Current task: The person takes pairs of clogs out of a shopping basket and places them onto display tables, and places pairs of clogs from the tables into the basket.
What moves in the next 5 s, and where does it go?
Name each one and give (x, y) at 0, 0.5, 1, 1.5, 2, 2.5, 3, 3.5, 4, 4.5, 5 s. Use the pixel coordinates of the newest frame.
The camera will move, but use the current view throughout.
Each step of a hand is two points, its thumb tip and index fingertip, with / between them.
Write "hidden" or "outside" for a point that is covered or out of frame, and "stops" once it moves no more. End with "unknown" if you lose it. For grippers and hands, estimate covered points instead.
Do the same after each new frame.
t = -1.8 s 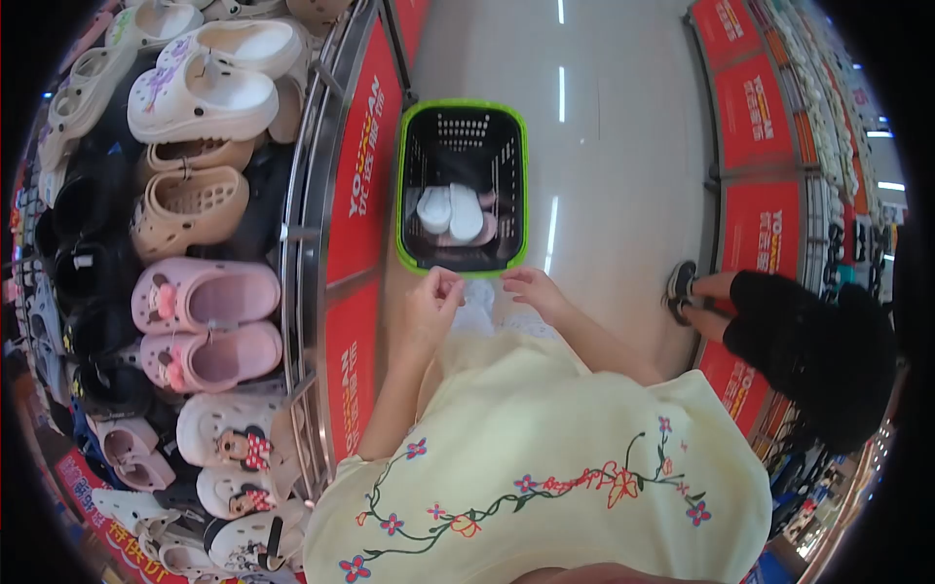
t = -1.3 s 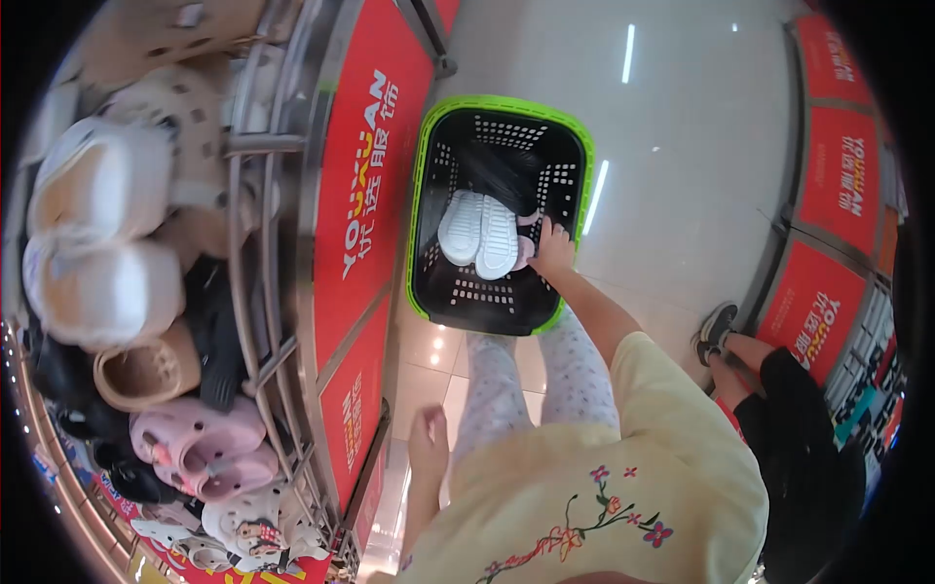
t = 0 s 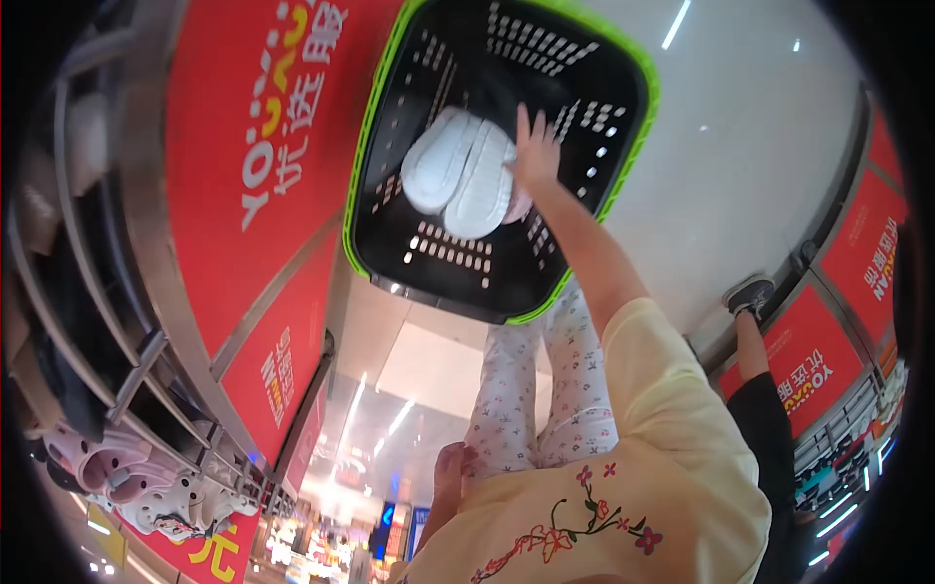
pair of black clogs: (500, 99) (499, 85) (577, 251) hidden hidden hidden hidden hidden hidden hidden hidden
left hand: (459, 450)/(462, 445) (454, 448)/(459, 443) (416, 462)/(426, 442) unknown
right hand: (510, 164)/(525, 106) (523, 110)/(538, 73) (791, 485)/(800, 354) unknown

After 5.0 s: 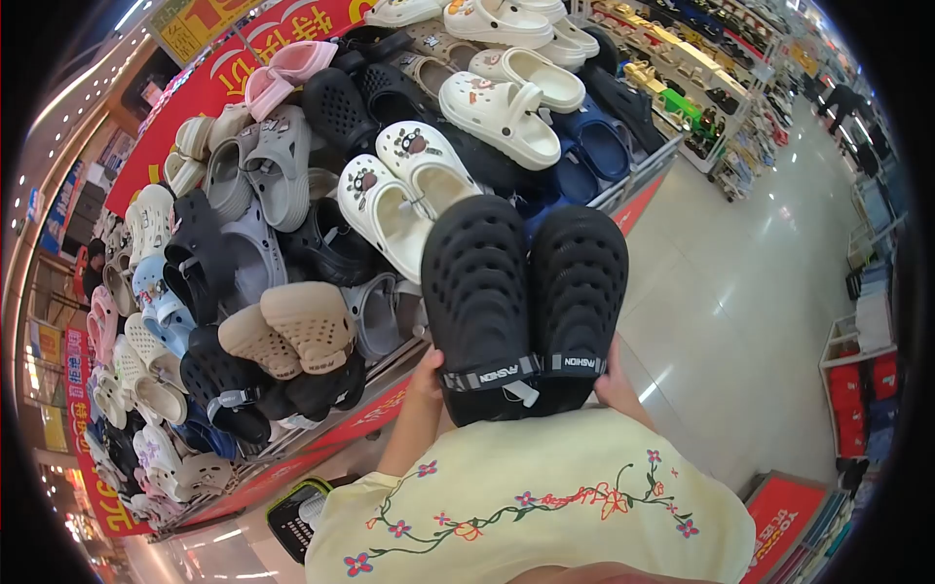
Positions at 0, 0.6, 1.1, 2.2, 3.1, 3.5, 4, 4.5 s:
pair of black clogs: (523, 307) (398, 31) (407, 54) (401, 68) stops
left hand: (436, 353)/(469, 325) (345, 39)/(349, 41) (429, 83)/(387, 63) outside outside outside (309, 541)/(310, 547) (320, 526)/(319, 529)
right hand: (588, 377)/(602, 318) (470, 14)/(470, 2) (450, 44)/(455, 10) outside outside outside (292, 557)/(295, 552) (303, 559)/(307, 554)

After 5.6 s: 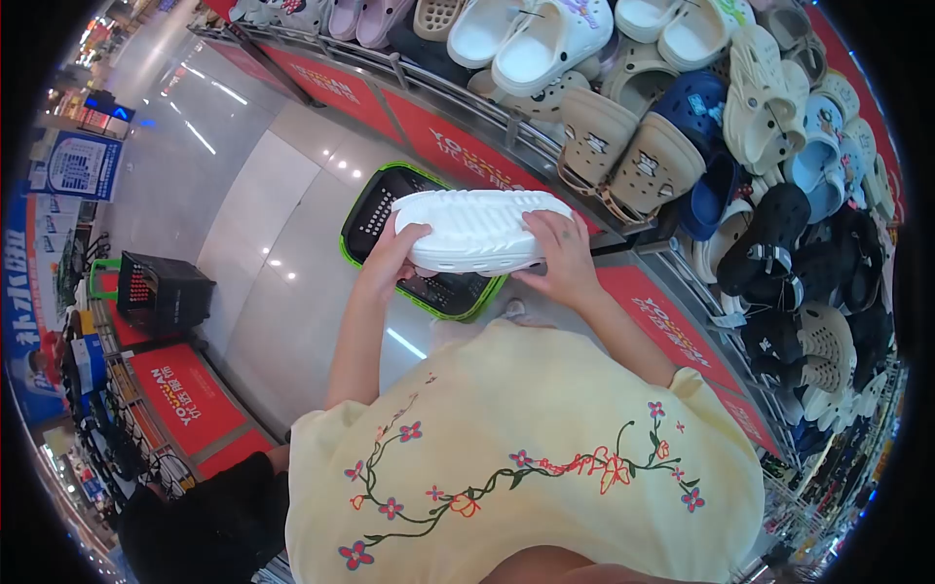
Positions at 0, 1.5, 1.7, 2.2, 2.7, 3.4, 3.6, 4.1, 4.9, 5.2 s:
pair of white clogs with bear charms: (479, 231) (539, 298) (528, 301) (489, 280) (557, 326) (541, 372) (480, 333) (246, 292) (170, 160) (187, 109)
left hand: (424, 228)/(420, 210) (473, 334)/(476, 292) (462, 329)/(461, 293) (428, 302)/(433, 281) (504, 352)/(506, 309) (508, 422)/(516, 416) (449, 406)/(457, 384) (249, 361)/(252, 341) (166, 205)/(172, 196) (169, 154)/(176, 141)
right hand: (525, 276)/(530, 217) (562, 371)/(606, 338) (546, 376)/(591, 340) (500, 353)/(558, 319) (559, 403)/(574, 383) (562, 419)/(564, 402) (513, 397)/(526, 373) (282, 331)/(290, 323) (183, 173)/(195, 167) (187, 126)/(201, 120)

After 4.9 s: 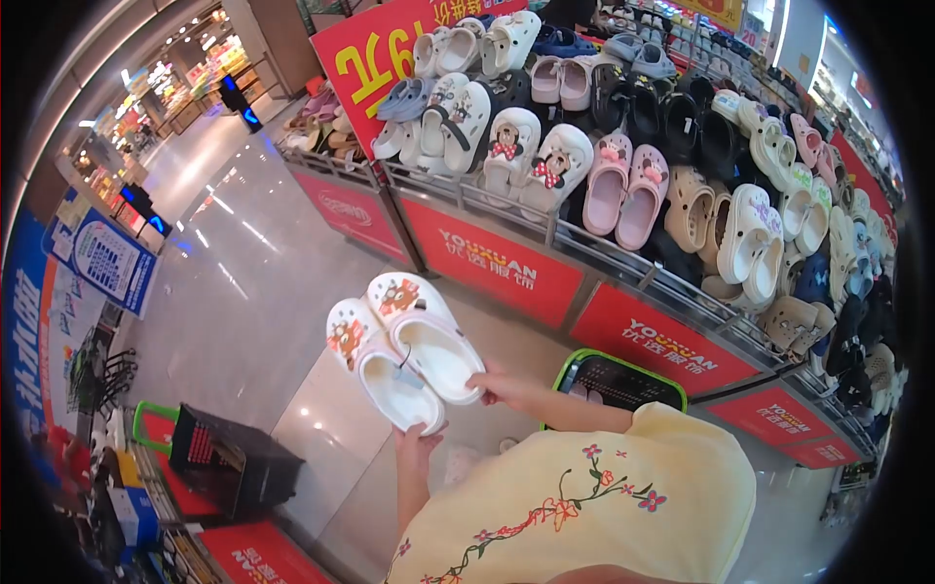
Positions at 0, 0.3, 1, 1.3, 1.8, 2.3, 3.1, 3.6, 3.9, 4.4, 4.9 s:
pair of white clogs with bear charms: (405, 350) (405, 274) (553, 58) (580, 40) stops
left hand: (422, 422)/(408, 404) (392, 339)/(383, 318) (512, 79)/(516, 74) (550, 37)/(560, 48) (542, 38)/(541, 51) (515, 167)/(525, 172) (578, 377)/(586, 373) (594, 376)/(594, 371) (632, 388)/(633, 383) (571, 387)/(573, 385) (550, 392)/(553, 389)
right hand: (469, 381)/(470, 372) (449, 309)/(455, 302) (575, 84)/(576, 92) (594, 41)/(592, 50) (586, 40)/(600, 53) (580, 229)/(582, 229) (543, 432)/(545, 433) (567, 433)/(569, 433) (586, 434)/(587, 439) (584, 426)/(592, 436) (570, 422)/(575, 430)

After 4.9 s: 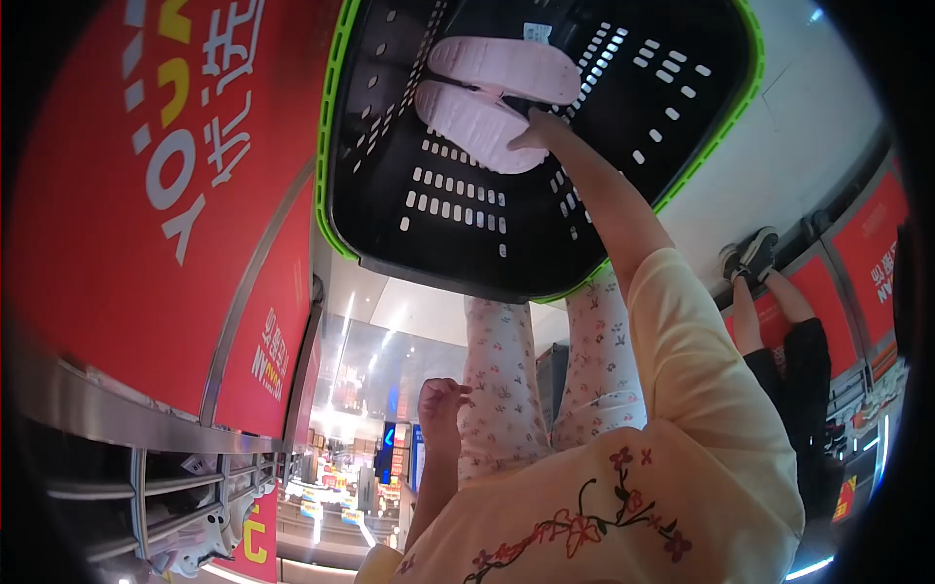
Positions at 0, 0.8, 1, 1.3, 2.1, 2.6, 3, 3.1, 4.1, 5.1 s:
pair of pink clogs with cartoon charms: (494, 99) outside outside (777, 569) hidden hidden hidden hidden hidden hidden
left hand: (456, 391)/(450, 389) outside outside outside unknown
right hand: (513, 149)/(531, 115) outside unknown

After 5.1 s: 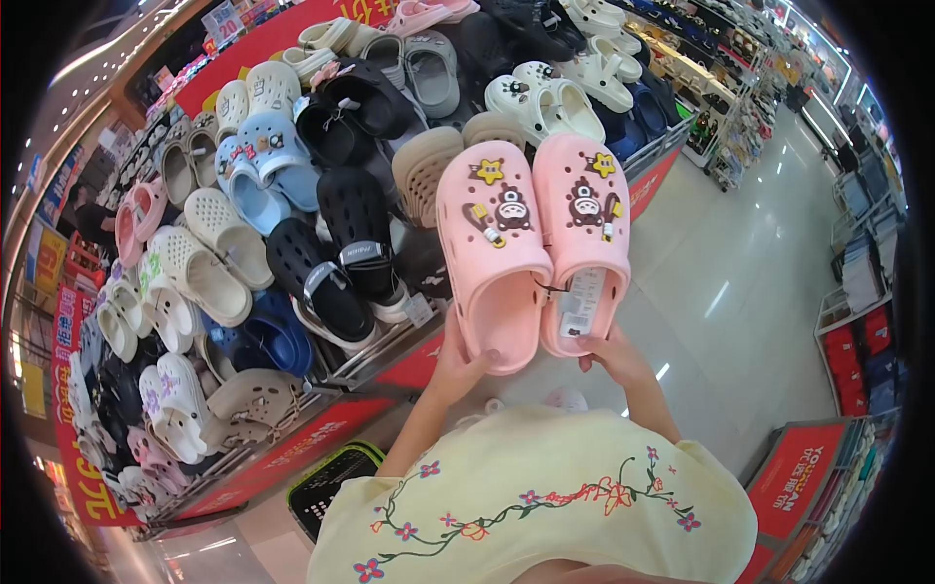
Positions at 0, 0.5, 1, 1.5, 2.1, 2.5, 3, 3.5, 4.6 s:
pair of pink clogs with cartoon charms: (533, 248) (583, 149) (554, 46) (460, 41) (454, 82) (454, 90) (454, 90) (454, 90) hidden
left hand: (497, 353)/(466, 295) (570, 235)/(530, 185) (563, 97)/(519, 55) (475, 87)/(442, 79) (454, 117)/(428, 126) (456, 105)/(432, 97) (541, 332)/(533, 342) (557, 478)/(544, 493) (579, 508)/(588, 505)
right hand: (580, 340)/(581, 303) (639, 220)/(628, 208) (617, 97)/(602, 95) (524, 65)/(514, 62) (512, 76)/(493, 81) (531, 81)/(506, 60) (576, 94)/(559, 90) (541, 400)/(527, 406) (378, 484)/(374, 484)

